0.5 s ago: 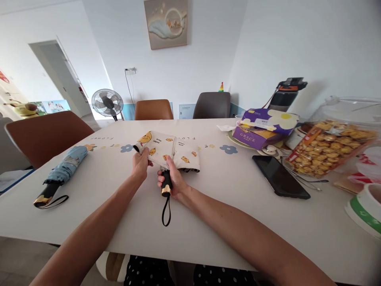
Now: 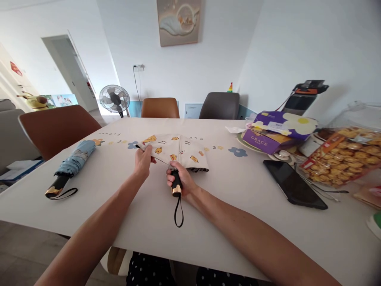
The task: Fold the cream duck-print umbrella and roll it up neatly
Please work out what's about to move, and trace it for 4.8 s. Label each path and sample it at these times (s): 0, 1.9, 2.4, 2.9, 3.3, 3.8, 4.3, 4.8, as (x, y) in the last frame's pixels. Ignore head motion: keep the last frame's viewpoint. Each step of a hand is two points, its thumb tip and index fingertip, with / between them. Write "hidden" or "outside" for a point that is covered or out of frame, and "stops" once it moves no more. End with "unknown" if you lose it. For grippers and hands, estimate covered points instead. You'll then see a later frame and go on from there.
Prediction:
cream duck-print umbrella: (177, 156) (159, 159) (169, 159) (166, 160) (176, 156) (183, 153) (182, 152) (176, 155)
left hand: (152, 146)/(153, 151) (151, 140)/(150, 137) (159, 141)/(163, 147) (165, 149)/(168, 150) (163, 145)/(164, 147) (192, 159)/(196, 149) (189, 140)/(191, 139) (145, 148)/(143, 149)
right hand: (171, 161)/(172, 166) (151, 179)/(150, 178) (155, 175)/(158, 179) (151, 176)/(153, 174) (161, 170)/(163, 172) unknown

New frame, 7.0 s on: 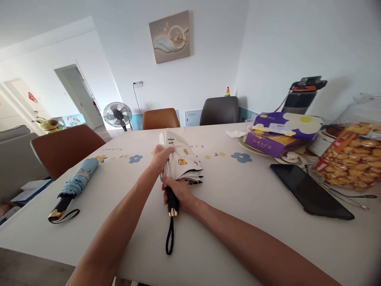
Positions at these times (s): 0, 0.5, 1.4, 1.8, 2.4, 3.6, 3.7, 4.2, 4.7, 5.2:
left hand: (175, 148)/(168, 148) (168, 147)/(160, 145) (161, 162)/(162, 170) (166, 164)/(166, 171) (172, 167)/(177, 171) (166, 166)/(163, 165) (163, 165)/(161, 166) (158, 165)/(154, 163) (164, 168)/(167, 161) (168, 173)/(171, 166)
right hand: (164, 179)/(164, 184) (161, 177)/(161, 180) (168, 178)/(172, 183) (171, 175)/(173, 181) (171, 175)/(173, 184) (171, 173)/(174, 181) (171, 173)/(174, 181) stops

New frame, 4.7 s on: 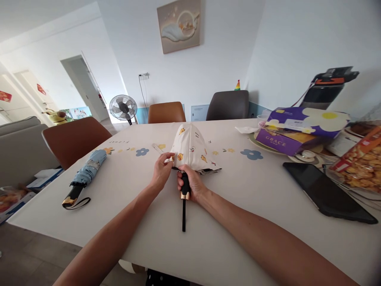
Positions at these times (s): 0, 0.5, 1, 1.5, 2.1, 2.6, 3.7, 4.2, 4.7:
cream duck-print umbrella: (189, 156) (190, 156) (189, 156) (188, 156) (185, 156) (186, 156) (204, 161) (204, 161) (193, 154)
left hand: (172, 162)/(175, 155) (175, 167)/(179, 160) (170, 166)/(173, 168) (172, 168)/(174, 169) (172, 168)/(174, 169) (185, 152)/(183, 154) (207, 162)/(207, 150) (212, 157)/(214, 159) (165, 136)/(166, 126)
right hand: (179, 167)/(180, 172) (180, 166)/(182, 172) (179, 167)/(181, 173) (179, 167)/(181, 172) (176, 170)/(178, 175) (174, 171)/(178, 176) (185, 163)/(184, 166) (191, 160)/(185, 163) (179, 168)/(182, 171)

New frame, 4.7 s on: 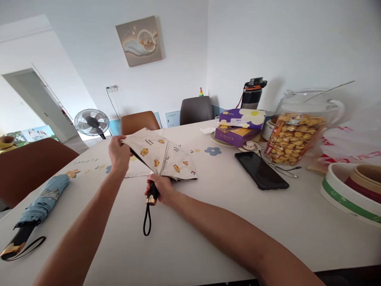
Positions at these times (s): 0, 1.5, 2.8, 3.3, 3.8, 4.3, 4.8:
cream duck-print umbrella: (159, 160) (149, 166) (155, 168) (156, 168) (157, 170) (151, 166) (150, 168)
left hand: (128, 149)/(128, 138) (146, 164)/(146, 160) (167, 175)/(173, 169) (179, 175)/(181, 168) (158, 158)/(158, 159) (130, 171)/(127, 173) (121, 172)/(120, 172)
right hand: (147, 177)/(149, 179) (138, 189)/(142, 191) unknown

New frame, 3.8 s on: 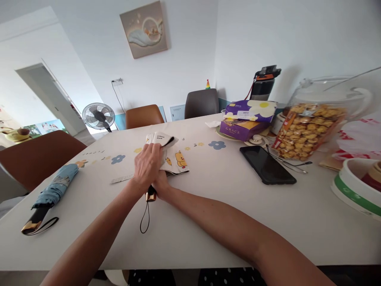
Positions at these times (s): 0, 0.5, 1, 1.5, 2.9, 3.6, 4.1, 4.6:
cream duck-print umbrella: (159, 161) (154, 158) (153, 159) (155, 159) (142, 163) (134, 174) (133, 173) (133, 179)
left hand: (160, 149)/(161, 150) (134, 162)/(131, 163) (125, 162)/(124, 162) (145, 170)/(146, 167) unknown

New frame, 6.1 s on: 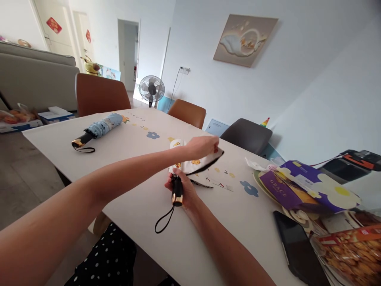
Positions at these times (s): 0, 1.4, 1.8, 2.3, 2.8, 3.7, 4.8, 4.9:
cream duck-print umbrella: (186, 165) (182, 164) (182, 164) (187, 164) (191, 161) (200, 169) (216, 178) (220, 178)
left hand: (212, 150)/(214, 149) (170, 146)/(177, 143) (187, 141)/(178, 131) (197, 152)/(195, 158) (197, 149)/(199, 157) (205, 163)/(205, 166) (245, 207)/(255, 212) (249, 207)/(258, 211)
right hand: (173, 168)/(173, 172) (175, 167)/(175, 176) (176, 167)/(174, 177) (177, 168)/(175, 176) (180, 163)/(176, 168) (188, 174)/(190, 179) unknown

